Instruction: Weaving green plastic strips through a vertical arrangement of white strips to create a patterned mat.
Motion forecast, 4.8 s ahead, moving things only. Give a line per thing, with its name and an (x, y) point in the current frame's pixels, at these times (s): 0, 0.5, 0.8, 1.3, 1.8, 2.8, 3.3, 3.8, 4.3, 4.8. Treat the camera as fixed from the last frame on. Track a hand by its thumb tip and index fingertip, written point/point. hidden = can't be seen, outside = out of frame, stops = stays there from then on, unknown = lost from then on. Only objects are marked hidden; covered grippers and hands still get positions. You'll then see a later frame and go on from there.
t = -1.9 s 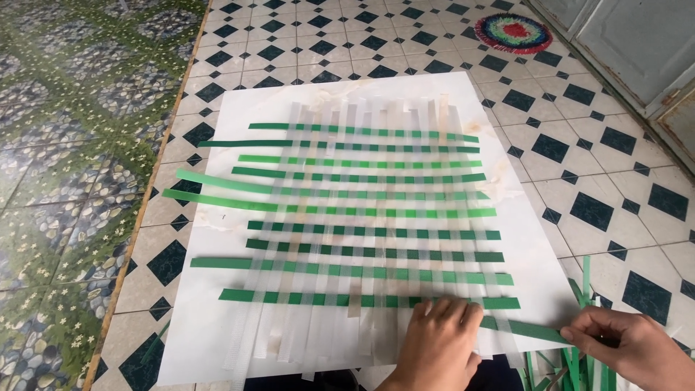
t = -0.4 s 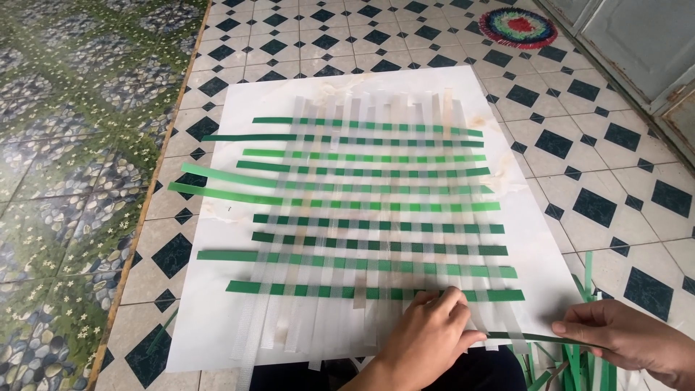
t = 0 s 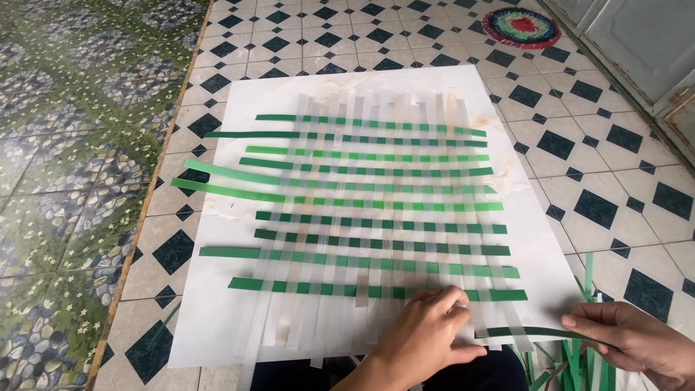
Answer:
long dark green plastic strip: (563, 333) (548, 329) (544, 325) (556, 322) (551, 324) (539, 323) (551, 330) (544, 331) (549, 324) (529, 310)
left hand: (484, 353)/(460, 321) (469, 329)/(465, 316) (456, 349)/(466, 309) (461, 351)/(463, 309) (461, 351)/(435, 326) (416, 320)/(440, 301) (401, 314)/(418, 310) (412, 319)/(427, 311) (449, 371)/(429, 308) (437, 362)/(407, 282)
right hand: (565, 321)/(558, 327) (547, 325)/(563, 342) (539, 323)/(555, 337) (534, 323)/(551, 331) (534, 320)/(549, 329) (543, 328)/(535, 324) (536, 332)/(539, 337) (532, 333)/(546, 346) (536, 327)/(554, 335) (507, 310)/(524, 316)

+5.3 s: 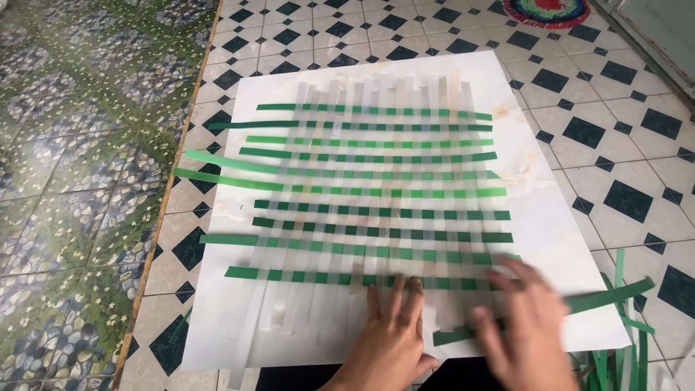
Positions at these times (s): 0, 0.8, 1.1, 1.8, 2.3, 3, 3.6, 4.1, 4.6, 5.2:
long dark green plastic strip: (563, 307) (563, 311) (563, 311) (563, 311) (563, 311) (563, 311) (581, 315) (581, 327) (563, 322) (562, 318)
left hand: (438, 366)/(407, 320) (432, 333)/(431, 314) (429, 336)/(422, 314) (439, 367)/(432, 287) (440, 366)/(427, 304) (440, 364)/(432, 300) (475, 364)/(447, 284) (473, 333)/(448, 290) (461, 352)/(446, 293) (459, 344)/(448, 307)
right hand: (477, 313)/(487, 274) (431, 319)/(427, 269) (438, 317)/(438, 268) (443, 316)/(440, 269) (443, 316)/(442, 269) (450, 319)/(444, 272) (535, 311)/(522, 267) (541, 343)/(538, 315) (540, 336)/(536, 318) (555, 334)/(552, 316)

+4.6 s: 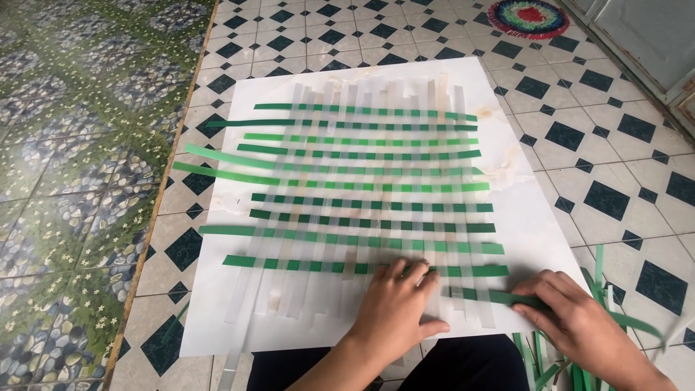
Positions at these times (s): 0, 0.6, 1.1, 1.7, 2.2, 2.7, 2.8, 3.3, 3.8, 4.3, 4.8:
long dark green plastic strip: (540, 303) (540, 301) (537, 305) (535, 306) (532, 307) (532, 304) (530, 306) (530, 305) (523, 303) (523, 306) (512, 297)
left hand: (447, 331)/(433, 276) (445, 323)/(434, 289) (437, 323)/(425, 288) (438, 325)/(417, 291) (436, 325)/(416, 290) (402, 300)/(422, 273) (404, 298)/(416, 279) (406, 295)/(409, 287) (406, 308)/(405, 284) (408, 305)/(399, 289) (396, 317)/(398, 290)
right hand: (518, 315)/(516, 299) (533, 314)/(531, 298) (516, 317)/(516, 299) (505, 315)/(510, 297) (496, 317)/(499, 297) (490, 313)/(509, 296) (494, 313)/(515, 298) (499, 317)/(498, 301) (497, 317)/(503, 299) (498, 315)/(506, 300) (499, 316)/(503, 289)

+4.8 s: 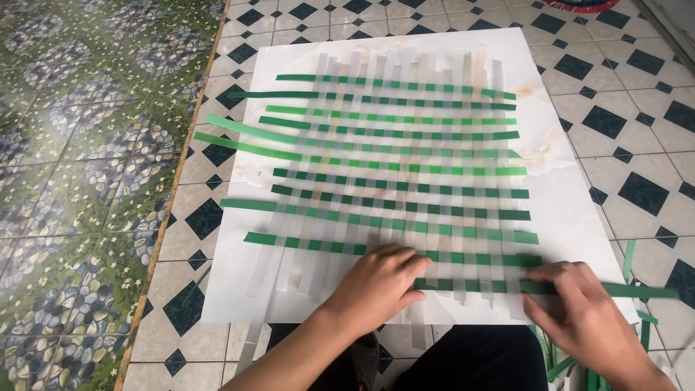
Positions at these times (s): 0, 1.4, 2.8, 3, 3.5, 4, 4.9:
left hand: (419, 300)/(423, 274) (409, 293)/(410, 257) (417, 292)/(395, 274) (417, 286)/(397, 272) (412, 296)/(396, 270) (407, 296)/(405, 268) (400, 285)/(396, 251)
right hand: (527, 306)/(534, 279) (529, 313)/(529, 291) (536, 308)/(539, 291) (534, 311)/(537, 290) (529, 310)/(530, 290) (533, 307)/(552, 285) (527, 294)/(540, 272)

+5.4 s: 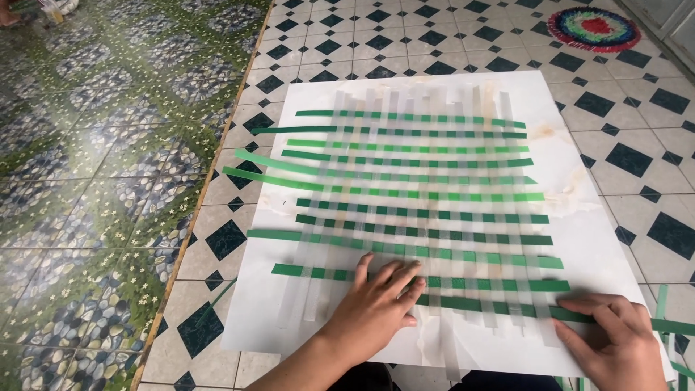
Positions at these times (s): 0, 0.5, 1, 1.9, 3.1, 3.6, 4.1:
left hand: (412, 324)/(420, 282) (411, 322)/(421, 286) (410, 324)/(437, 274) (416, 323)/(424, 272) (399, 285)/(422, 271) (401, 286)/(424, 272) (412, 325)/(421, 277)

